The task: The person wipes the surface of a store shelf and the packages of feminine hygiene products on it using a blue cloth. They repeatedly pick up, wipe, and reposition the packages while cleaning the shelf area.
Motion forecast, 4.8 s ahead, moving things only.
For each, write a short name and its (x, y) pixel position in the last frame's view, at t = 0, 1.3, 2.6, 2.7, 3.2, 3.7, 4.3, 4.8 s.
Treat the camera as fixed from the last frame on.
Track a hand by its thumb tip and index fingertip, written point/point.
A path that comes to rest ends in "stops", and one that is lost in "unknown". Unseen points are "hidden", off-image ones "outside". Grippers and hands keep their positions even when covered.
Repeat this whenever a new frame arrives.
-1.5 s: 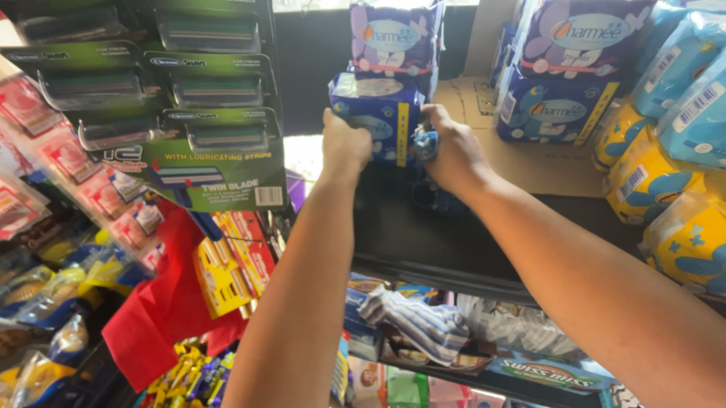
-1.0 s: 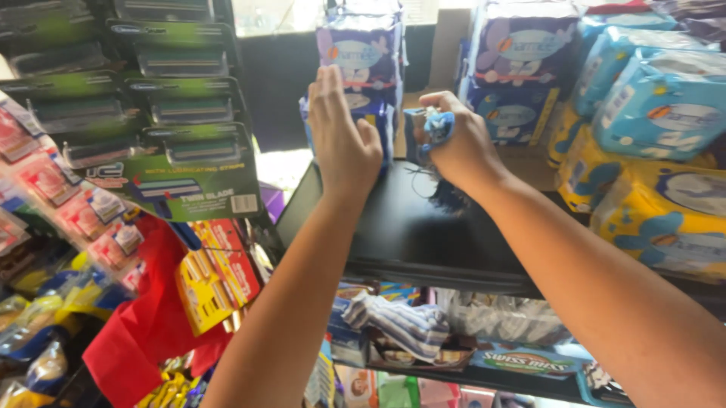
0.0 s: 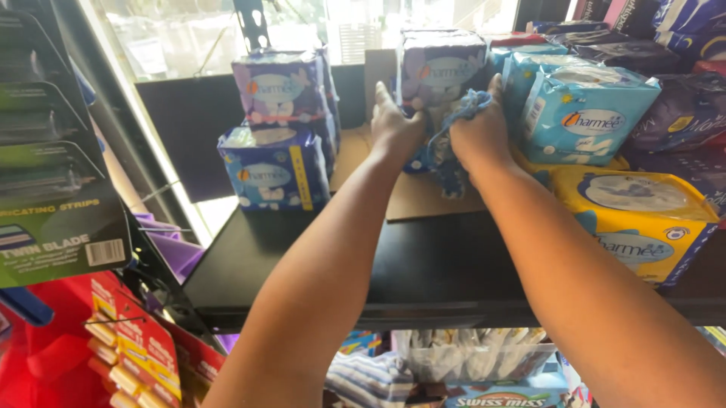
blue cloth: (454, 130) (451, 209) (412, 105) (393, 100) (454, 109) (399, 81) (419, 130) (337, 152)
purple Charmee pack: (442, 73) (420, 121) (380, 171) (370, 181) (384, 169) (364, 165) (370, 171) (331, 156)
left hand: (419, 105)/(371, 76) (408, 126)/(357, 113) (403, 206)/(358, 137) (392, 189)/(350, 128) (379, 159)/(332, 137) (316, 143)/(341, 127) (300, 144)/(356, 135) (261, 136)/(330, 124)
right hand: (465, 107)/(506, 76) (446, 185)/(470, 125) (381, 154)/(368, 91) (350, 169)/(333, 98) (446, 103)/(450, 87) (378, 156)/(372, 89) (412, 153)/(426, 78) (344, 213)/(331, 159)

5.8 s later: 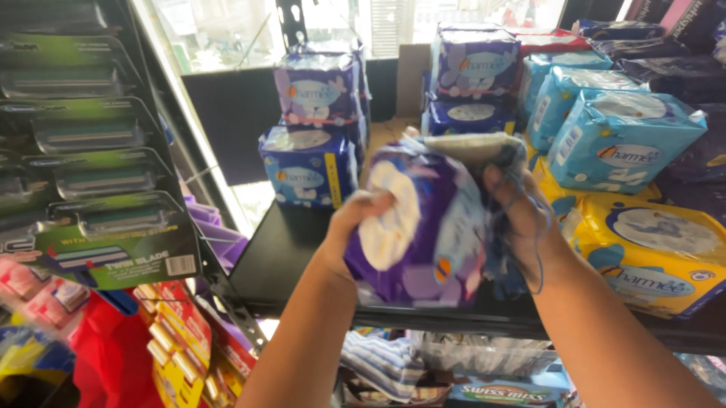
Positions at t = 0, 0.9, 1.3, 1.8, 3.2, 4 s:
blue cloth: (493, 181) (471, 175) (446, 202) (488, 166) (319, 135) (311, 149)
purple Charmee pack: (417, 227) (444, 238) (381, 170) (425, 154) (287, 91) (290, 97)
left hand: (383, 213)/(408, 206) (451, 229)/(433, 144) (347, 154)/(351, 135) (387, 178)/(370, 149) (209, 126)/(190, 98) (241, 134)/(233, 121)
right hand: (488, 176)/(463, 153) (482, 193)/(451, 174) (403, 232)/(438, 159) (473, 156)/(485, 131) (292, 137)/(319, 101) (302, 168)/(301, 102)

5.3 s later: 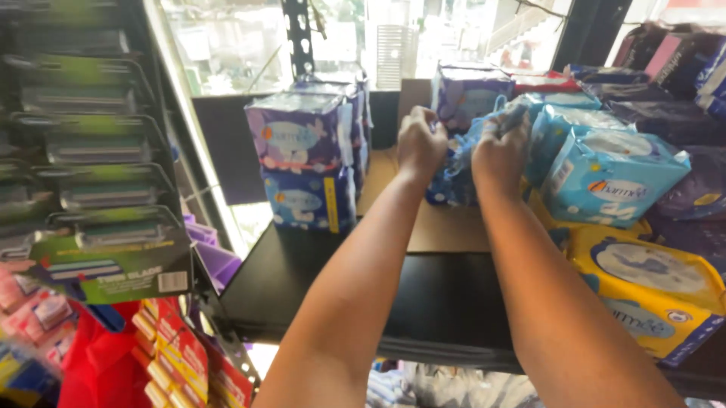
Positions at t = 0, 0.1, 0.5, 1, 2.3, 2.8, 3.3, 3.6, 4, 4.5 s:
blue cloth: (476, 142) (473, 146) (485, 122) (483, 127) (482, 220) (513, 238) (423, 239) (402, 270) (413, 235) (404, 240)
purple Charmee pack: (471, 96) (471, 96) (463, 101) (457, 107) (436, 183) (413, 232) (410, 246) (411, 268) (385, 255) (369, 230)
left hand: (440, 126)/(432, 118) (437, 120)/(425, 111) (448, 107)/(420, 88) (453, 118)/(424, 105) (433, 220)/(398, 167) (393, 265)/(363, 200) (418, 273)/(381, 206) (424, 297)/(416, 235) (393, 259)/(369, 225) (369, 233)/(356, 214)
right hand: (494, 127)/(505, 113) (492, 122)/(520, 108) (483, 120)/(501, 104) (481, 137)/(504, 110) (495, 203)/(510, 174) (515, 238)/(532, 204) (423, 254)/(410, 204) (409, 263)/(420, 226) (400, 306)/(390, 238) (390, 280)/(392, 242)

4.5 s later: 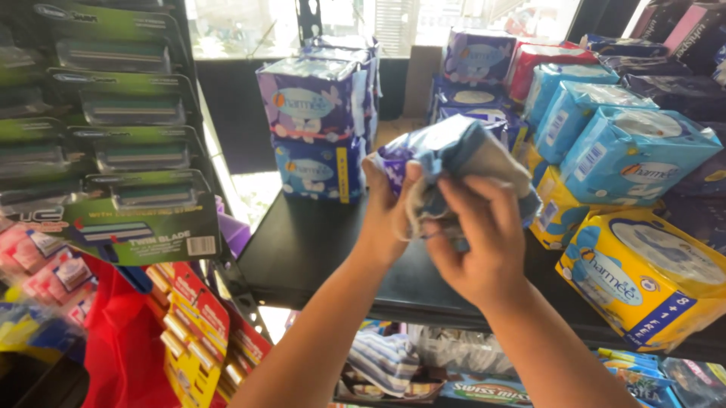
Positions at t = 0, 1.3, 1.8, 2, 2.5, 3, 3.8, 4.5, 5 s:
blue cloth: (465, 170) (471, 198) (464, 202) (503, 182) (504, 164) (420, 205) (507, 198) (536, 199) (582, 200)
purple Charmee pack: (411, 170) (428, 174) (460, 261) (454, 250) (445, 200) (425, 164) (472, 195) (487, 156) (513, 184)
left hand: (417, 170)/(398, 154) (374, 149)/(436, 147) (441, 237)/(463, 196) (429, 242)/(476, 191) (415, 182)/(437, 159) (384, 156)/(423, 154) (467, 218)/(441, 153) (456, 200)/(422, 150) (486, 221)/(434, 141)
right hand: (445, 212)/(455, 171) (461, 212)/(498, 152) (486, 193)/(464, 176) (510, 176)/(473, 160) (510, 196)/(493, 168) (409, 246)/(392, 231) (504, 217)/(519, 172) (483, 210)/(553, 160) (550, 218)/(595, 184)

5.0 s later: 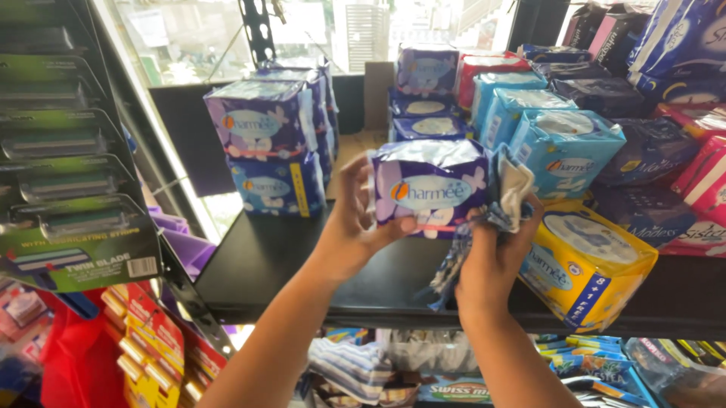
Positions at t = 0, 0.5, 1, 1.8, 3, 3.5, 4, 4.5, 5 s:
blue cloth: (499, 198) (504, 211) (483, 214) (311, 96) (238, 73) (257, 61) (416, 68) (448, 78) (437, 79)
purple Charmee pack: (429, 187) (430, 190) (420, 181) (265, 47) (215, 33) (236, 34) stops
left hand: (411, 223)/(363, 152) (412, 212)/(378, 172) (395, 209)/(373, 166) (190, 75)/(153, 44) (174, 68)/(179, 70) (213, 64)/(163, 25) (381, 60)/(365, 21) (399, 52)/(387, 46) (412, 55)/(404, 50)
right hand: (474, 216)/(509, 183) (472, 215)/(505, 193) (459, 219)/(490, 191) (289, 111)/(313, 78) (220, 82)/(234, 42) (251, 71)/(262, 31) (407, 63)/(427, 35) (450, 65)/(464, 52) (439, 69)/(446, 59)

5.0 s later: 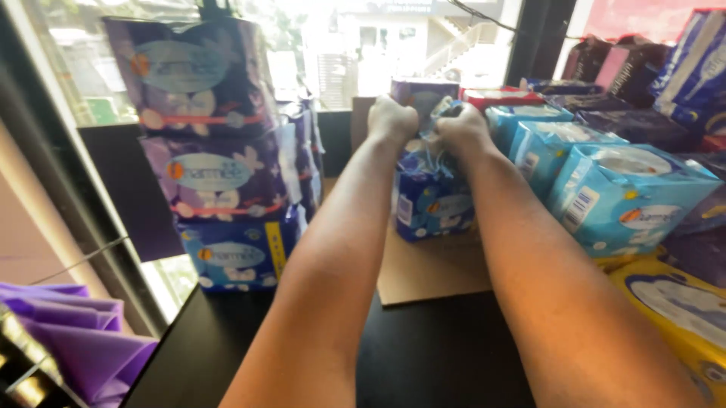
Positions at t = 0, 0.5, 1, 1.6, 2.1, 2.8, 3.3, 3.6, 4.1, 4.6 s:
blue cloth: (437, 134) (430, 137) (431, 136) (432, 135) (440, 143) (499, 234) outside outside (596, 380) (698, 375)
purple Charmee pack: (424, 100) (422, 103) (424, 104) (425, 99) (428, 106) (431, 100) (483, 274) (537, 339) (508, 376) (517, 350)
left hand: (407, 109)/(396, 102) (409, 132)/(392, 110) (421, 127)/(387, 112) (424, 109)/(410, 109) (451, 112)/(390, 118) (486, 139)/(374, 118) (516, 351)/(428, 262) outside/(506, 311) outside/(510, 341) outside/(492, 318)
right hand: (440, 123)/(444, 112) (425, 126)/(442, 119) (424, 123)/(441, 114) (428, 115)/(439, 115) (443, 123)/(442, 110) (501, 209)/(507, 131) outside outside (588, 387)/(561, 297) outside/(644, 366)

